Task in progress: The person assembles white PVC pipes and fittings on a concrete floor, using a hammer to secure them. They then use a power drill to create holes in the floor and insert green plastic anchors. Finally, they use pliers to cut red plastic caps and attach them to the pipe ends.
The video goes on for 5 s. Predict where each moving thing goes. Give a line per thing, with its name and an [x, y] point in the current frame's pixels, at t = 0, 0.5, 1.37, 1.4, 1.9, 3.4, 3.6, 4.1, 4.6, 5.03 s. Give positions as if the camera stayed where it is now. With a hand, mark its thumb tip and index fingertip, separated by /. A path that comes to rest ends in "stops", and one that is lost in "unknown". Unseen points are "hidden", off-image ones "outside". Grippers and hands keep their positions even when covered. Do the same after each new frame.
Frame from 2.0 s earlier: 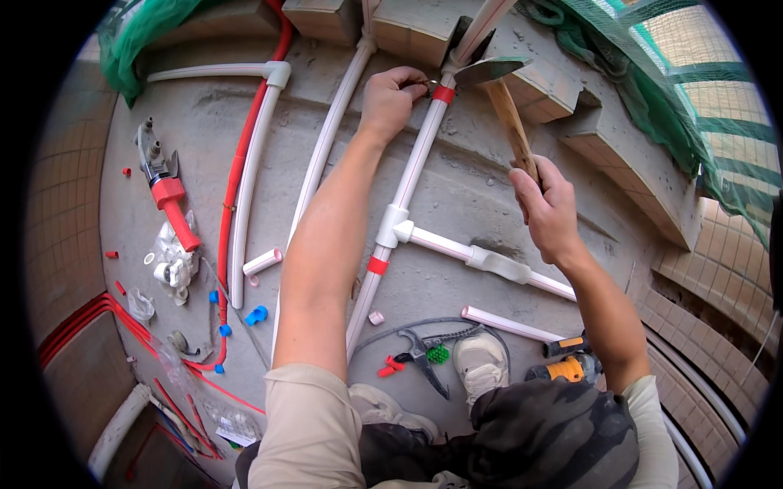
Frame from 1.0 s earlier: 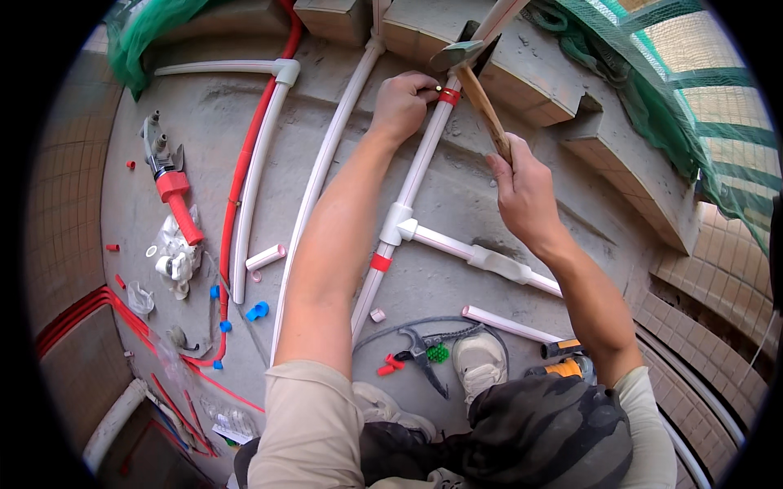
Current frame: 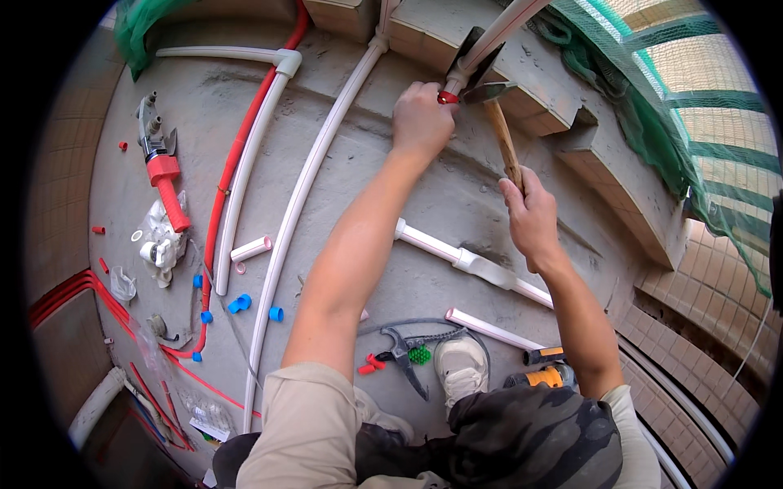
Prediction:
wooden-handled hammer: [505, 141] [497, 126] [500, 122] [499, 118] [487, 98] [516, 173] [507, 196] [480, 242] [468, 250] [466, 251]
copper wire tie with nail: hidden hidden hidden hidden hidden [307, 289] [317, 275] [342, 239] [357, 245] [363, 255]
left hand: [452, 108]/[438, 87] [453, 105]/[450, 89] [448, 110]/[427, 107] [446, 113]/[424, 110] [452, 114]/[429, 114] [277, 255]/[284, 244] [307, 282]/[310, 269] [343, 245]/[340, 235] [358, 243]/[355, 238] [365, 254]/[365, 249]
right hand: [504, 182]/[509, 173] [498, 162]/[501, 160] [503, 170]/[509, 155] [503, 168]/[511, 150] [495, 148]/[503, 126] [513, 205]/[513, 208] [503, 228]/[502, 230] [479, 277]/[477, 273] [468, 285]/[468, 273] [461, 294]/[463, 275]

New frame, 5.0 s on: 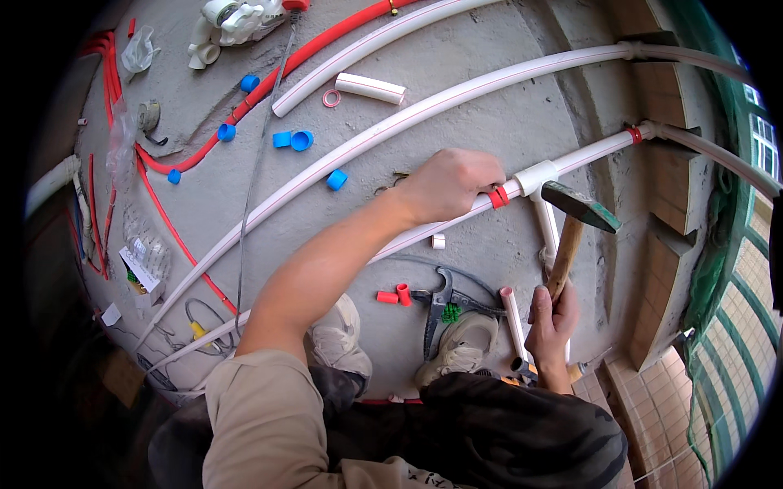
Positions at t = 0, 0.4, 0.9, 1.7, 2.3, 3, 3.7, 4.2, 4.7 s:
wooden-handled hammer: [566, 254] [535, 257] [537, 231] [536, 213] [513, 211] [566, 229] [591, 249] [602, 241] [659, 200]
left hand: [488, 189]/[494, 185] [489, 183]/[491, 179] [485, 180]/[480, 162] [473, 200]/[468, 193] [475, 202]/[469, 191] [403, 158]/[399, 157] [636, 127]/[644, 119] [636, 130]/[639, 132] [635, 120]/[650, 121]
right hand: [539, 287]/[544, 270] [524, 288]/[540, 264] [527, 273]/[543, 249] [530, 258]/[545, 239] [513, 252]/[525, 237] [545, 268]/[550, 256] [573, 275]/[571, 266] [584, 266]/[579, 259] [633, 237]/[642, 226]

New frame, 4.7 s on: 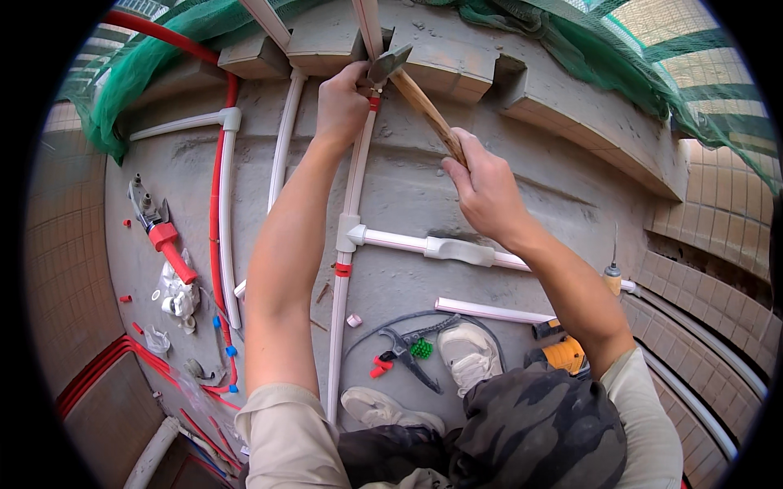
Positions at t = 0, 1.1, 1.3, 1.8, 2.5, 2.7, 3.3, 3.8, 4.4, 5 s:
wooden-handled hammer: [427, 110] [419, 111] [414, 106] [421, 124] [426, 104] [426, 110] [418, 119] [479, 179] [491, 235] [491, 235]
left hand: [364, 90]/[373, 70] [368, 89]/[373, 81] [376, 97]/[374, 86] [380, 101]/[378, 89] [380, 101]/[378, 88] [380, 99]/[372, 78] [379, 100]/[372, 82] [381, 117]/[361, 93] [320, 210]/[313, 187] [325, 342]/[318, 322]
right hand: [447, 163]/[453, 140] [438, 156]/[444, 122] [439, 149]/[442, 116] [444, 156]/[446, 125] [446, 152]/[449, 117] [445, 155]/[447, 125] [442, 158]/[447, 131] [497, 213]/[502, 187] [473, 152]/[478, 113] outside

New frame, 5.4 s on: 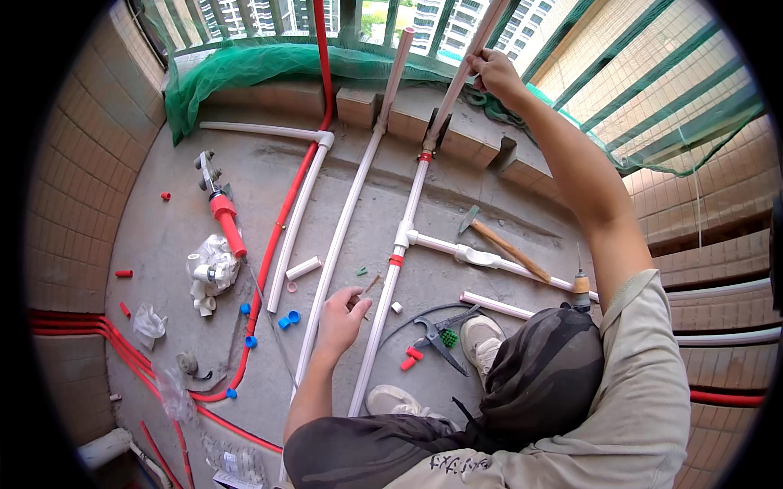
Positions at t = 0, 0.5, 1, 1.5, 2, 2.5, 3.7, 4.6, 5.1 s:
orange and grey power drill: [581, 296] [581, 296] [581, 296] [581, 296] [581, 296] [581, 296] [564, 350] [612, 274] [563, 249]
left hand: [368, 303]/[361, 292] [366, 310]/[356, 301] [340, 333]/[321, 317] [320, 333]/[311, 320] [318, 334]/[295, 322] [302, 329]/[301, 346] [396, 294]/[393, 293] [430, 349]/[417, 342] [436, 413]/[418, 401]
right hand: [468, 56]/[466, 64] [449, 90]/[457, 103] [369, 44]/[382, 53] [375, 45]/[380, 47] [409, 88]/[415, 73] [515, 259]/[515, 260] [566, 380]/[558, 385] [644, 317]/[643, 290] [604, 229]/[584, 214]

